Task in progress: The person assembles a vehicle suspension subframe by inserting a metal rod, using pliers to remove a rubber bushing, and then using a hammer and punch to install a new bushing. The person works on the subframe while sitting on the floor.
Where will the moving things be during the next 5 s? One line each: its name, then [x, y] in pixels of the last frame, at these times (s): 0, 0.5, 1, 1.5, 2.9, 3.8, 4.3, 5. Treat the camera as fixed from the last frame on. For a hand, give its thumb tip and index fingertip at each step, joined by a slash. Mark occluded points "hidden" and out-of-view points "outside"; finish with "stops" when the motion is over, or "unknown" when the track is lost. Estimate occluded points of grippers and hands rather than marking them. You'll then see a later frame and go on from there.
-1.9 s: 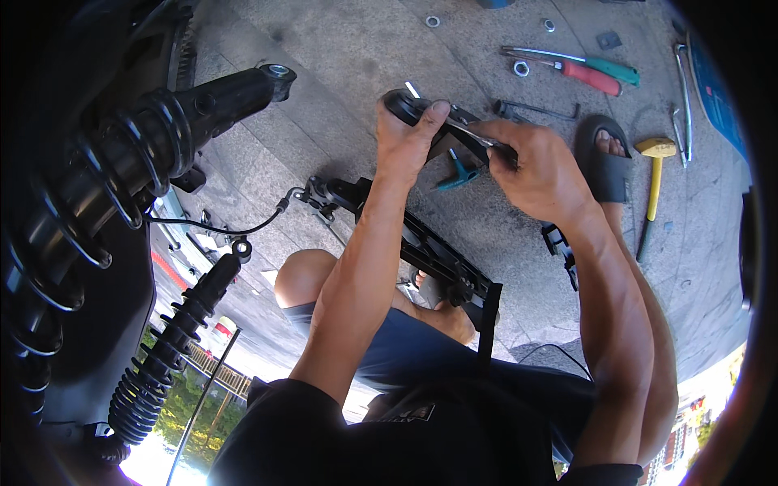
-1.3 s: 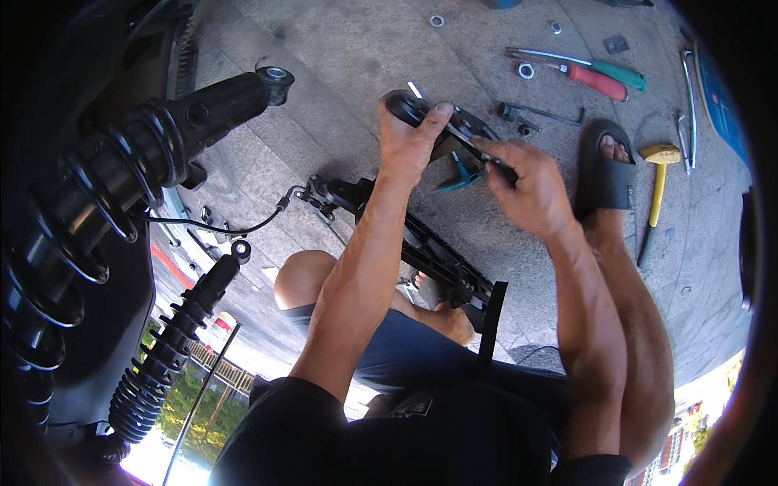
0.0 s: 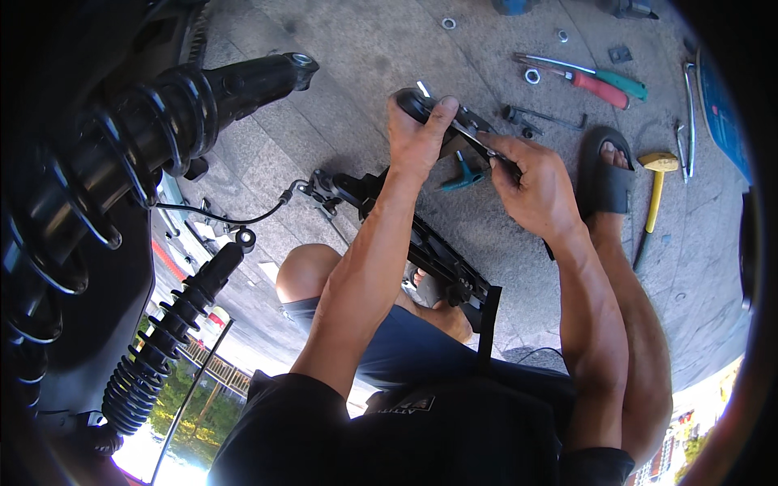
dark-handled screwdriver: [491, 153] [466, 166] [485, 157] [466, 166] [426, 153] [463, 151] [437, 164] [459, 151]
left hand: [451, 101]/[427, 97] [447, 103]/[426, 98] [395, 89]/[422, 93] [437, 102]/[424, 97] [392, 89]/[424, 98] stops
right hand: [501, 163]/[486, 136] [476, 181]/[469, 152] [496, 171]/[486, 143] [473, 180]/[468, 152] [431, 171]/[435, 132] [476, 166]/[467, 140] [442, 177]/[441, 141] [466, 164]/[460, 148]

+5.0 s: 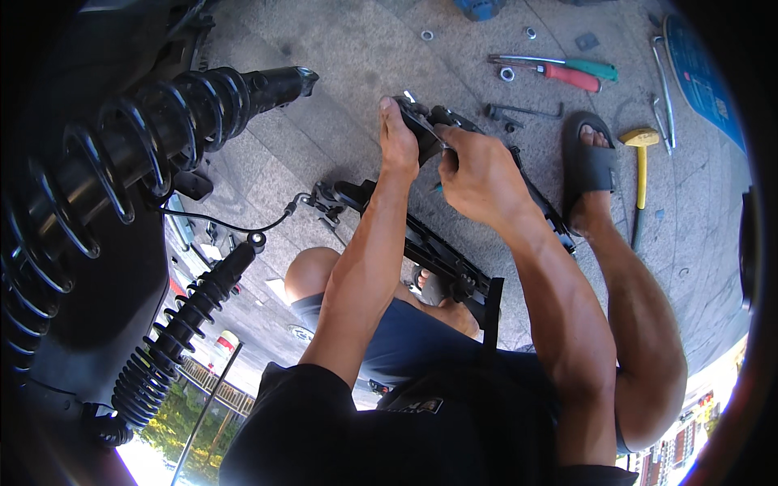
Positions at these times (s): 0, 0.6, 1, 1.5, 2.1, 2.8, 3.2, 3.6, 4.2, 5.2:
black metal swingarm subframe: [428, 148] [433, 139] [421, 148] [403, 168] [396, 170] [398, 172] [393, 179] [399, 172] stops
dark-handled screwdriver: [445, 146] [417, 143] [500, 102] [381, 95] [368, 162] [327, 216] stops
left hand: [382, 97]/[408, 100] [393, 96]/[401, 98] [375, 96]/[401, 96] [375, 142]/[374, 131] [354, 192]/[341, 175] [361, 172]/[349, 159] [364, 178]/[347, 155] [373, 172]/[353, 152] [373, 167]/[363, 154] [372, 171]/[354, 153]
right hand: [452, 156]/[446, 144] [424, 178]/[431, 143] [499, 127]/[504, 106] [397, 107]/[392, 89] [390, 169]/[369, 149] [325, 222]/[324, 209] [303, 221]/[312, 210] [298, 221]/[309, 210] [311, 217]/[315, 206] [305, 217]/[312, 207]

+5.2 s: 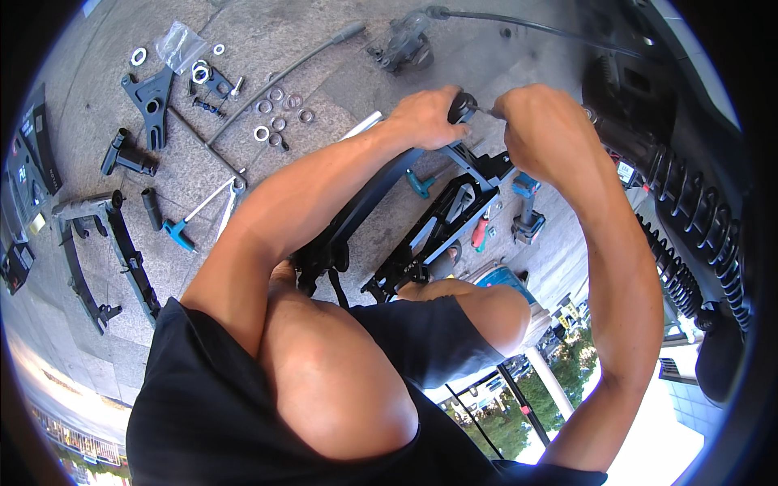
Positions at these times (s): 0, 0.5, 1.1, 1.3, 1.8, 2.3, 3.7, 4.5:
left hand: [465, 132]/[453, 93] [466, 129]/[458, 98] [465, 129]/[458, 97] [464, 129]/[458, 97] [465, 129]/[456, 95] [465, 129]/[455, 92] [464, 122]/[452, 87] [448, 93]/[449, 83]
right hand: [526, 124]/[509, 113] [514, 137]/[508, 125] [522, 143]/[511, 129] [513, 124]/[500, 111] [520, 132]/[508, 120] [521, 142]/[510, 126] [514, 123]/[503, 107] [521, 141]/[515, 132]

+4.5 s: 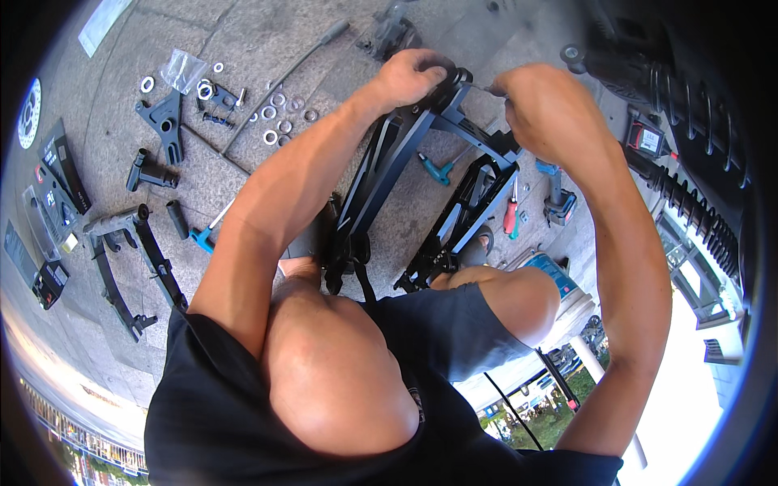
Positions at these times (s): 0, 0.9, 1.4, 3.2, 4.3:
dark-handled screwdriver: [491, 90] [501, 91] [492, 85] [517, 119] [411, 112]
left hand: [445, 73]/[446, 65] [456, 78]/[447, 67] [454, 81]/[444, 67] [450, 64]/[438, 59] [377, 135]/[373, 104]
right hand: [521, 103]/[513, 96] [524, 115]/[519, 105] [510, 99]/[499, 82] [527, 139]/[520, 118] [388, 145]/[394, 107]

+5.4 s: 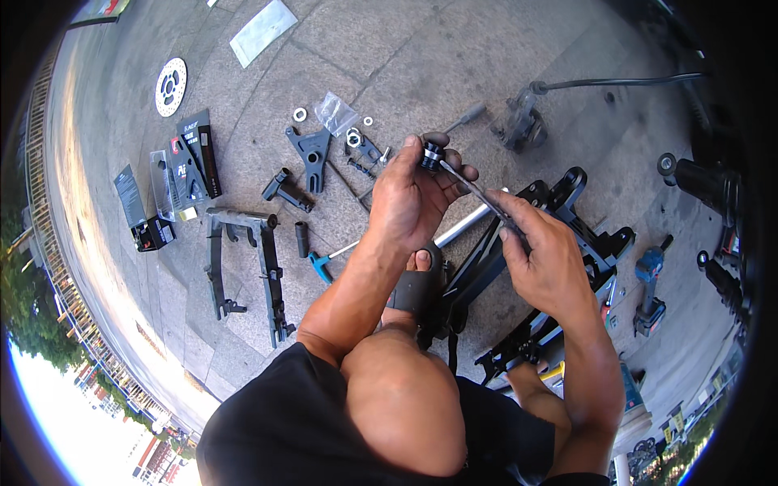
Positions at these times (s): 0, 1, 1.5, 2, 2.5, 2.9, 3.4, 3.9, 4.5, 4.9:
dark-handled screwdriver: [489, 202] [466, 217] [461, 222] [454, 225] [446, 227] [448, 222] [453, 214] [453, 211] [478, 182] [465, 188]
black rubber bushing with metal ring: [432, 157] [414, 157] [414, 155] [405, 157] [398, 155] [408, 150] [417, 143] [410, 140] [403, 148] [413, 149]
left hand: [409, 139]/[442, 141] [382, 134]/[426, 142] [378, 137]/[421, 141] [366, 139]/[410, 141] [366, 138]/[402, 143] [377, 142]/[410, 138] [400, 145]/[406, 126] [409, 148]/[405, 124] [413, 159]/[393, 139] [424, 163]/[397, 140]
right hand: [514, 234]/[499, 196] [486, 241]/[467, 198] [474, 243]/[457, 202] [468, 239]/[448, 201] [454, 239]/[439, 199] [454, 236]/[442, 200] [460, 228]/[449, 195] [461, 228]/[449, 196] [478, 207]/[475, 170] [466, 207]/[465, 173]

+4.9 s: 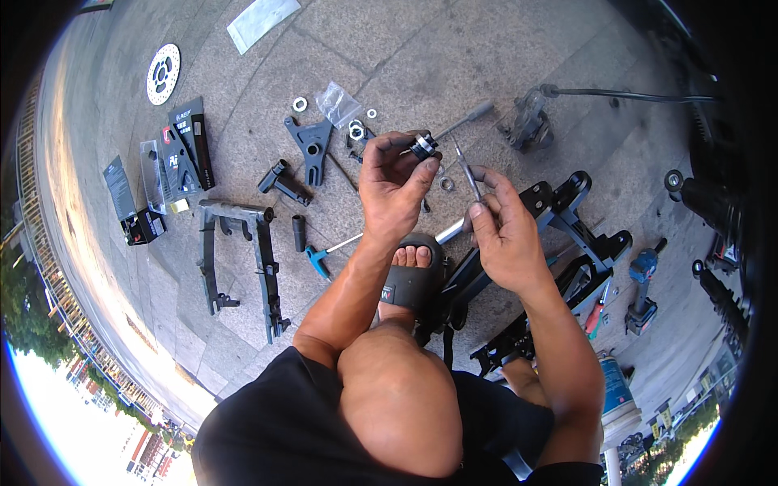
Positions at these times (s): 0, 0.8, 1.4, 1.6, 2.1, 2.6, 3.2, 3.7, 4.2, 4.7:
dark-handled screwdriver: [474, 188] [492, 172] [557, 247] [530, 289] [616, 258] [604, 243] [608, 297] [600, 276] [606, 277] hidden
black rubber bushing with metal ring: [423, 146] [471, 176] [523, 201] [527, 225] [553, 302] [553, 276] [584, 251] [587, 249] [594, 242] [591, 244]
left hand: [433, 161]/[406, 136] [463, 195]/[458, 158] [521, 215]/[520, 186] [527, 235]/[527, 214] [553, 307]/[555, 285] [560, 268]/[562, 255] [605, 246]/[593, 213] [608, 243]/[596, 216] [608, 231]/[603, 219] [608, 236]/[599, 218]
right hand: [474, 208]/[474, 173] [471, 195]/[473, 175] [553, 269]/[553, 252] [525, 299]/[529, 283] [611, 256]/[611, 247] [603, 247]/[608, 233] [606, 292]/[615, 286] [586, 286]/[600, 273] [592, 283]/[608, 273] [595, 285]/[609, 277]

